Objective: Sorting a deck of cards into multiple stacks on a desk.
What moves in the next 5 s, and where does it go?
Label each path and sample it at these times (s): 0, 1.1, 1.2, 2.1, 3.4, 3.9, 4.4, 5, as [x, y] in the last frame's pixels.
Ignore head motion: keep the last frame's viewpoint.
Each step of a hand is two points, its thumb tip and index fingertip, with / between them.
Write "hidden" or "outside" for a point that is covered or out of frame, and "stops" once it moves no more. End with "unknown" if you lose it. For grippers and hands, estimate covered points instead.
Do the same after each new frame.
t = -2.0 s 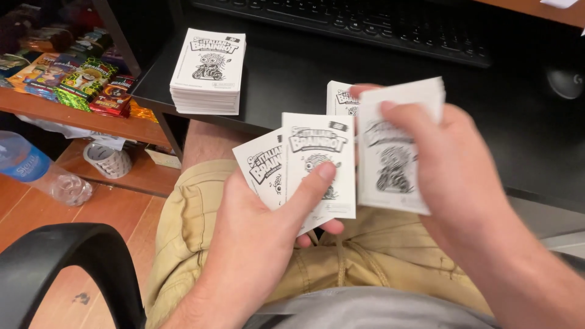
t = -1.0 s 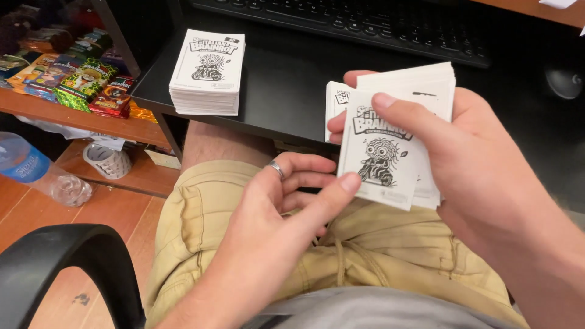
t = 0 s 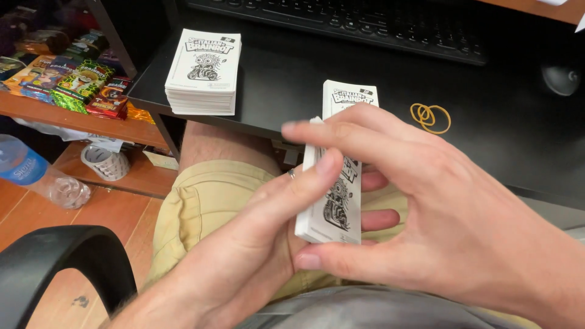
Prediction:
small stack of white Italian Brainrot cards: [331, 190] [330, 170] [327, 168] [361, 90] stops
tall stack of white Italian Brainrot cards: [204, 72] [204, 72] [204, 72] [204, 72] [252, 101] [259, 93] stops
batch of white Italian Brainrot cards: hidden hidden hidden hidden [254, 80] [283, 38] [337, 220] [355, 204]
left hand: [335, 158]/[389, 171] [316, 135]/[370, 135] [311, 136]/[364, 135] [189, 131]/[231, 144] [209, 102]/[252, 122] [159, 101]/[257, 148] [329, 184]/[379, 204] [374, 200]/[385, 198]
right hand: [307, 262]/[296, 109] [303, 236]/[272, 164] [298, 233]/[266, 155] [290, 107]/[295, 46] [248, 135]/[216, 53] [254, 89]/outside [314, 301]/[275, 168] [328, 264]/[308, 123]

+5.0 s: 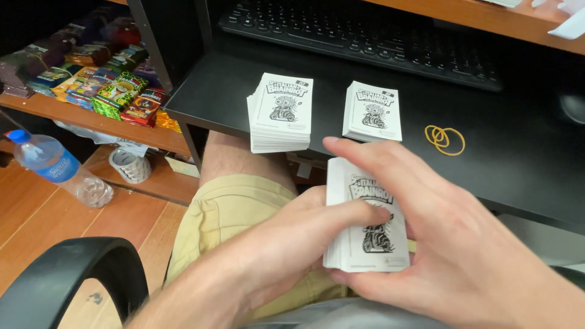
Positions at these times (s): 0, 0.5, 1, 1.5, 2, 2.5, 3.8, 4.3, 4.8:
batch of white Italian Brainrot cards: [367, 219] [353, 198] [355, 196] [348, 192] [340, 192] [349, 193] [352, 195] [355, 197] [350, 194]
left hand: [385, 216]/[396, 215] [385, 201]/[383, 178] [381, 195]/[379, 161] [376, 194]/[366, 167] [371, 193]/[369, 168] [370, 188]/[370, 168] [372, 192]/[371, 170] [395, 204]/[382, 176] [378, 198]/[367, 176]
right hand: [340, 274]/[327, 143] [393, 185]/[392, 199] [387, 170]/[349, 170] [400, 156]/[376, 153] [427, 160]/[401, 138] [388, 168]/[371, 146] [389, 167]/[366, 149] [363, 170]/[346, 178] [414, 155]/[388, 144]

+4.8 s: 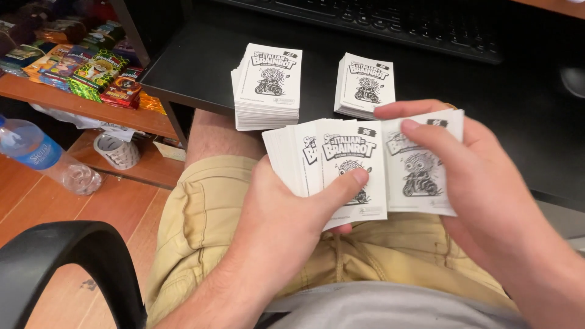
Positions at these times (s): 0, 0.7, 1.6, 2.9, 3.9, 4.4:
left hand: [364, 172]/[354, 151] [366, 173]/[355, 150] [373, 169]/[369, 144] [366, 171]/[364, 148] [363, 170]/[351, 150] [363, 168]/[358, 148]
right hand: [403, 127]/[377, 117] [396, 122]/[372, 115] [358, 142]/[335, 141] [360, 142]/[341, 131] [420, 125]/[385, 104] [394, 127]/[371, 107]

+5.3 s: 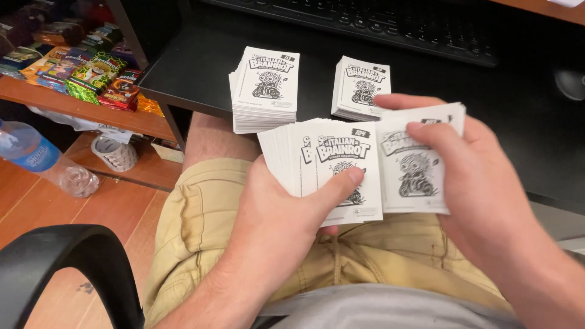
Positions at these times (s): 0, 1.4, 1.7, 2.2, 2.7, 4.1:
batch of white Italian Brainrot cards: [331, 170] [335, 169] [339, 170] [342, 170] [329, 167] [343, 166]
left hand: [359, 171]/[347, 152] [364, 170]/[351, 151] [354, 164]/[352, 150] [370, 169]/[359, 147] [355, 164]/[354, 153] [382, 165]/[366, 143]
right hand: [413, 131]/[377, 103] [398, 121]/[366, 112] [369, 139]/[350, 118] [357, 141]/[340, 128] [418, 121]/[385, 103] [455, 121]/[413, 97]

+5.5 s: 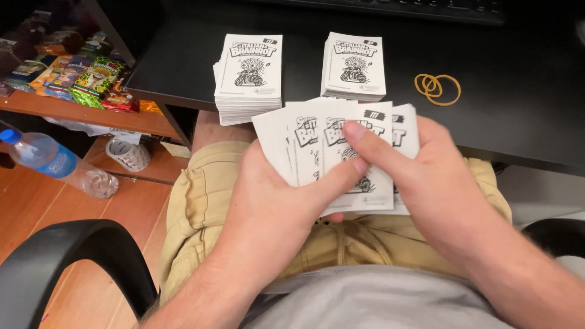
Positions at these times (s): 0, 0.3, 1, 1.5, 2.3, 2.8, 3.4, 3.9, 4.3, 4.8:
batch of white Italian Brainrot cards: [335, 155] [316, 155] [320, 165] [323, 167] [321, 166] [319, 169] [317, 168] [316, 166] [307, 166] [320, 164]
left hand: [364, 158]/[358, 138] [334, 154]/[336, 134] [336, 164]/[336, 147] [347, 172]/[343, 148] [331, 162]/[329, 144] [343, 168]/[333, 144] [346, 167]/[334, 146] [339, 165]/[328, 144] [329, 158]/[330, 145] [326, 159]/[332, 148]
right hand: [346, 129]/[330, 120] [386, 116]/[366, 89] [367, 127]/[346, 98] [335, 137]/[322, 144] [342, 138]/[326, 114] [343, 128]/[319, 130] [334, 136]/[315, 146] [364, 117]/[332, 109] [396, 114]/[359, 90] [355, 131]/[335, 101]

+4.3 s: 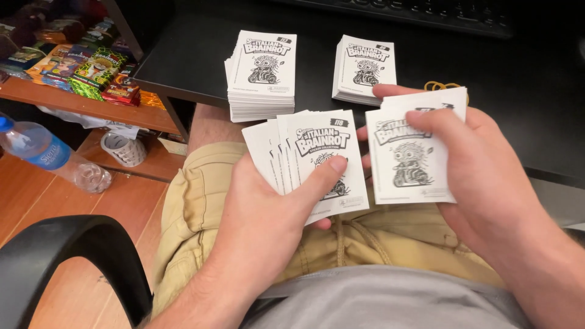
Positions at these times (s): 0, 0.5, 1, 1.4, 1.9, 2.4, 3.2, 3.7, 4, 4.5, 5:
batch of white Italian Brainrot cards: [316, 164] [330, 164] [331, 168] [325, 166] [314, 167] [331, 166] [324, 164] [331, 170] [314, 162] [311, 163] [327, 164]
left hand: [342, 158]/[342, 145] [339, 159]/[343, 147] [356, 170]/[350, 152] [349, 163]/[342, 149] [340, 161]/[337, 150] [340, 157]/[342, 145] [340, 160]/[342, 143] [352, 169]/[354, 148] [334, 156]/[334, 142] [336, 157]/[345, 143] [333, 153]/[340, 151]
right hand: [409, 116]/[370, 91] [368, 132]/[347, 101] [351, 134]/[328, 117] [394, 111]/[360, 103] [414, 114]/[371, 95] [365, 130]/[344, 109] [412, 113]/[379, 99] [351, 138]/[336, 126] [396, 122]/[366, 92] [394, 121]/[364, 94] [373, 127]/[347, 99]

